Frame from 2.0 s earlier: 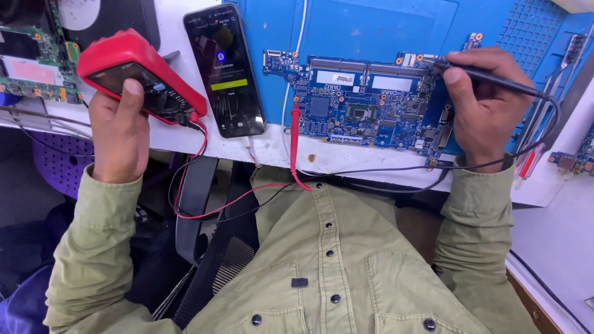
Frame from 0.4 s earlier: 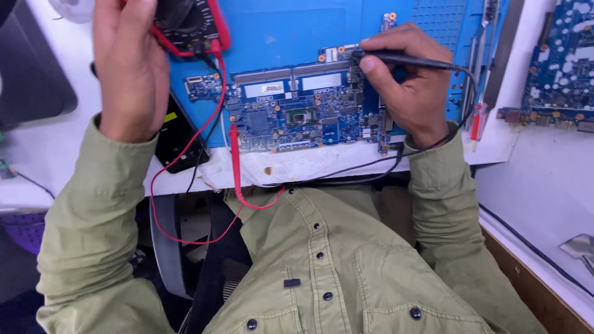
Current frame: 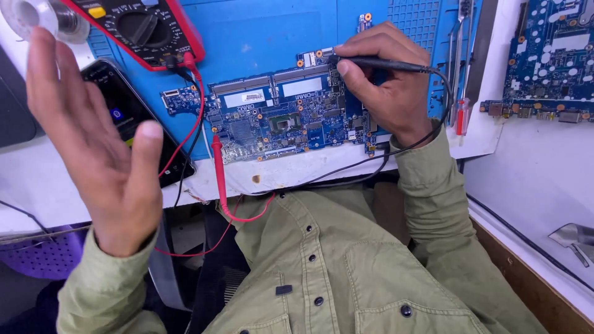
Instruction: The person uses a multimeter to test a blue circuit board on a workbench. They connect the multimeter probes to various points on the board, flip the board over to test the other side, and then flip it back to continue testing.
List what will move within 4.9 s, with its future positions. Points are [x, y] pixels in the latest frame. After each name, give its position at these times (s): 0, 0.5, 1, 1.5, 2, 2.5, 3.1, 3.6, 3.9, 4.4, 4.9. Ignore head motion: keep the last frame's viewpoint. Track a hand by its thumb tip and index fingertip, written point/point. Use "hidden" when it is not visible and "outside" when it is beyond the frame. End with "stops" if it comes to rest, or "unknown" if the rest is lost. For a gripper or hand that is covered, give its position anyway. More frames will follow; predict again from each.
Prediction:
red multimeter probe: [219, 169] [221, 172] [227, 185] [231, 182] [230, 179] [226, 175] [226, 176] [228, 176] [229, 179] [226, 176] [223, 177]
black multimeter probe: [381, 64] [375, 68] [373, 66] [375, 66] [373, 66] [376, 66] [377, 64] [378, 65] [378, 66] [377, 65] [395, 59]
left hand: [153, 121]/[62, 59] [230, 175]/[240, 149] [241, 173]/[233, 145] [252, 164]/[225, 139] [250, 162]/[224, 141] [250, 161]/[227, 141] [250, 160]/[230, 142] [251, 161]/[233, 142] [250, 160]/[233, 142] [253, 160]/[233, 141] [258, 160]/[231, 142]
right hand: [343, 65]/[340, 52] [338, 70]/[337, 56] [337, 70]/[336, 55] [335, 68]/[338, 54] [336, 67]/[337, 55] [336, 68]/[337, 54] [339, 67]/[339, 52] [339, 68]/[338, 52] [338, 68]/[340, 53] [339, 70]/[339, 54] [360, 63]/[354, 46]

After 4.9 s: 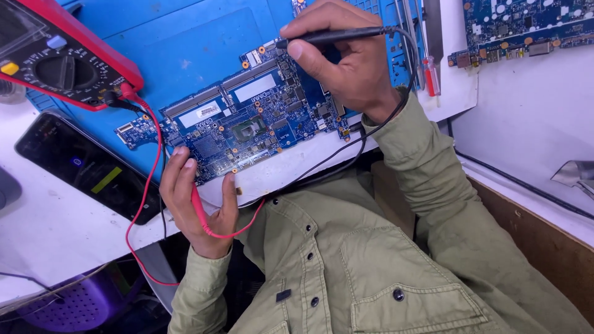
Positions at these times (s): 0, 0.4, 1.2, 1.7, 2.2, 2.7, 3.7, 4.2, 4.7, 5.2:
blue circuit board: [246, 116] [246, 116] [251, 160] [242, 170] [258, 171] [278, 175] [263, 171] [251, 136] [260, 155] [257, 126]
red multimeter probe: [197, 199] [199, 203] outside [174, 249] [153, 244] [174, 238] [169, 252] [145, 248] [133, 245] [144, 152]
black multimeter probe: [332, 36] [401, 68] [371, 172] [395, 247] [452, 270] [488, 259] [453, 226] [429, 195] [408, 169] [389, 123]
left hand: [229, 174]/[192, 163] [219, 199]/[201, 169] outside/[246, 311] [217, 219]/[169, 236] [194, 217]/[164, 221] [214, 210]/[194, 221] [209, 215]/[188, 231] [187, 206]/[169, 214] [187, 202]/[170, 216] [199, 125]/[176, 128]
right hand: [296, 51]/[287, 34] [373, 72]/[347, 31] [353, 161]/[352, 172] [356, 241]/[362, 247] [392, 274]/[423, 245] [439, 258]/[459, 228] [418, 221]/[407, 196] unknown

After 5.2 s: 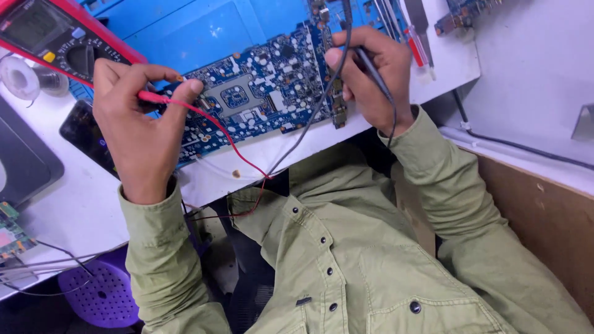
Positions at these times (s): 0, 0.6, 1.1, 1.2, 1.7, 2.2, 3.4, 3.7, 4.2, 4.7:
blue circuit board: [255, 93] [264, 102] [261, 96] [259, 96] [252, 97] stops
red multimeter probe: [150, 96] [174, 103] [186, 97] [185, 98] [145, 130] [188, 194] [178, 168] [174, 162] [189, 164] [198, 159]
black multimeter probe: [372, 71] [371, 80] [360, 65] [363, 66] [375, 67] [380, 73] [381, 75] [384, 74] [389, 77] [376, 72]
left hand: [198, 76]/[179, 79] [204, 77]/[188, 64] [193, 70]/[187, 60] [191, 71]/[185, 58] [166, 117]/[156, 103] [188, 180]/[191, 188] [183, 153]/[184, 153] [179, 144]/[180, 143] [189, 146]/[194, 142] [214, 147]/[192, 130]
right hand: [333, 58]/[331, 44] [336, 70]/[340, 46] [328, 67]/[337, 34] [329, 67]/[342, 36] [343, 63]/[351, 40] [357, 64]/[368, 50] [357, 60]/[368, 52] [359, 61]/[370, 52] [363, 62]/[374, 52] [349, 60]/[361, 48]

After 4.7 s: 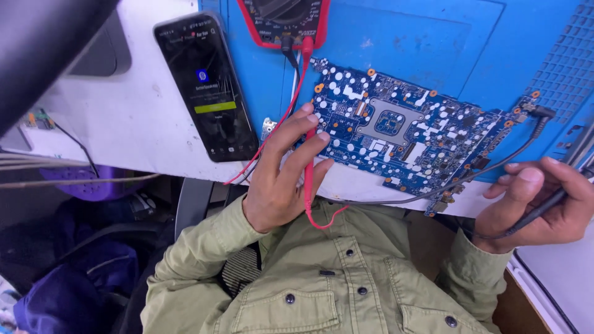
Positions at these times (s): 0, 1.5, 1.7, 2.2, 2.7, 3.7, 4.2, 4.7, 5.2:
black multimeter probe: [543, 206] [559, 192] [545, 193] [536, 191] [527, 199] [523, 199] [560, 185] [568, 174] [562, 173]
left hand: [329, 162]/[325, 138] [344, 164]/[330, 133] [345, 163]/[325, 128] [343, 164]/[319, 127] [343, 164]/[320, 129] [343, 163]/[322, 132] [347, 166]/[328, 130] stops
right hand: [529, 175]/[543, 162] [522, 156]/[515, 149] [505, 155]/[504, 149] [501, 154]/[501, 151] [492, 158]/[495, 155] [491, 155]/[494, 155] [522, 156]/[517, 150] [526, 146]/[516, 141] [516, 143]/[510, 140]

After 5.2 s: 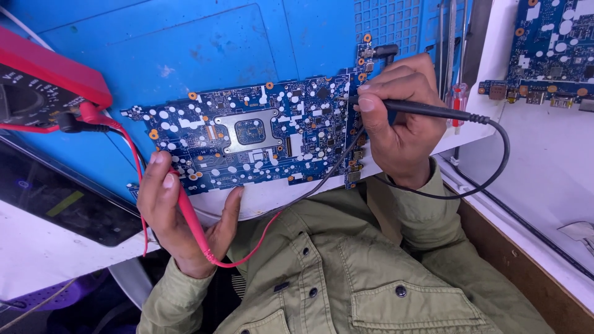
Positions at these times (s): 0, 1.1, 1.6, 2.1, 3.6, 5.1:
red multimeter probe: [187, 212] [202, 212] [203, 213] [192, 212] [201, 213] [204, 209]
black multimeter probe: [420, 109] [410, 108] [410, 118] [410, 123] [419, 117] [417, 113]
right hand: [366, 99]/[367, 94] [364, 98]/[372, 94] [362, 103]/[368, 96] [357, 109]/[364, 99] [365, 101]/[370, 95] [372, 100]/[375, 93]

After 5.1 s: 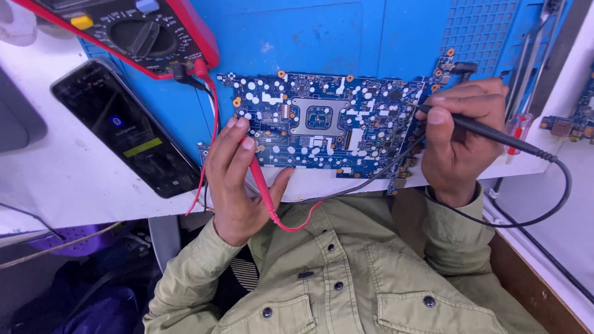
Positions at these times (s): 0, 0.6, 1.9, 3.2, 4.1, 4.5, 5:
blue circuit board: [329, 124] [329, 124] [329, 124] [329, 124] [338, 135] [354, 178] [355, 172]
red multimeter probe: [259, 179] [264, 184] [303, 277] hidden [466, 217] [498, 246] [453, 273]
black multimeter probe: [483, 130] [497, 155] [363, 269] [483, 250] [481, 204] [502, 253] [508, 274]
left hand: [292, 166]/[252, 144] [284, 173]/[248, 150] [298, 259]/[296, 253] [283, 263]/[287, 250] [332, 175]/[361, 98] [343, 195]/[370, 186] [337, 242]/[374, 250]
right hand: [441, 109]/[442, 106] [475, 136]/[462, 108] [325, 245]/[344, 232] [459, 233]/[456, 204] [441, 188]/[493, 148] [465, 217]/[477, 206] [464, 265]/[469, 265]

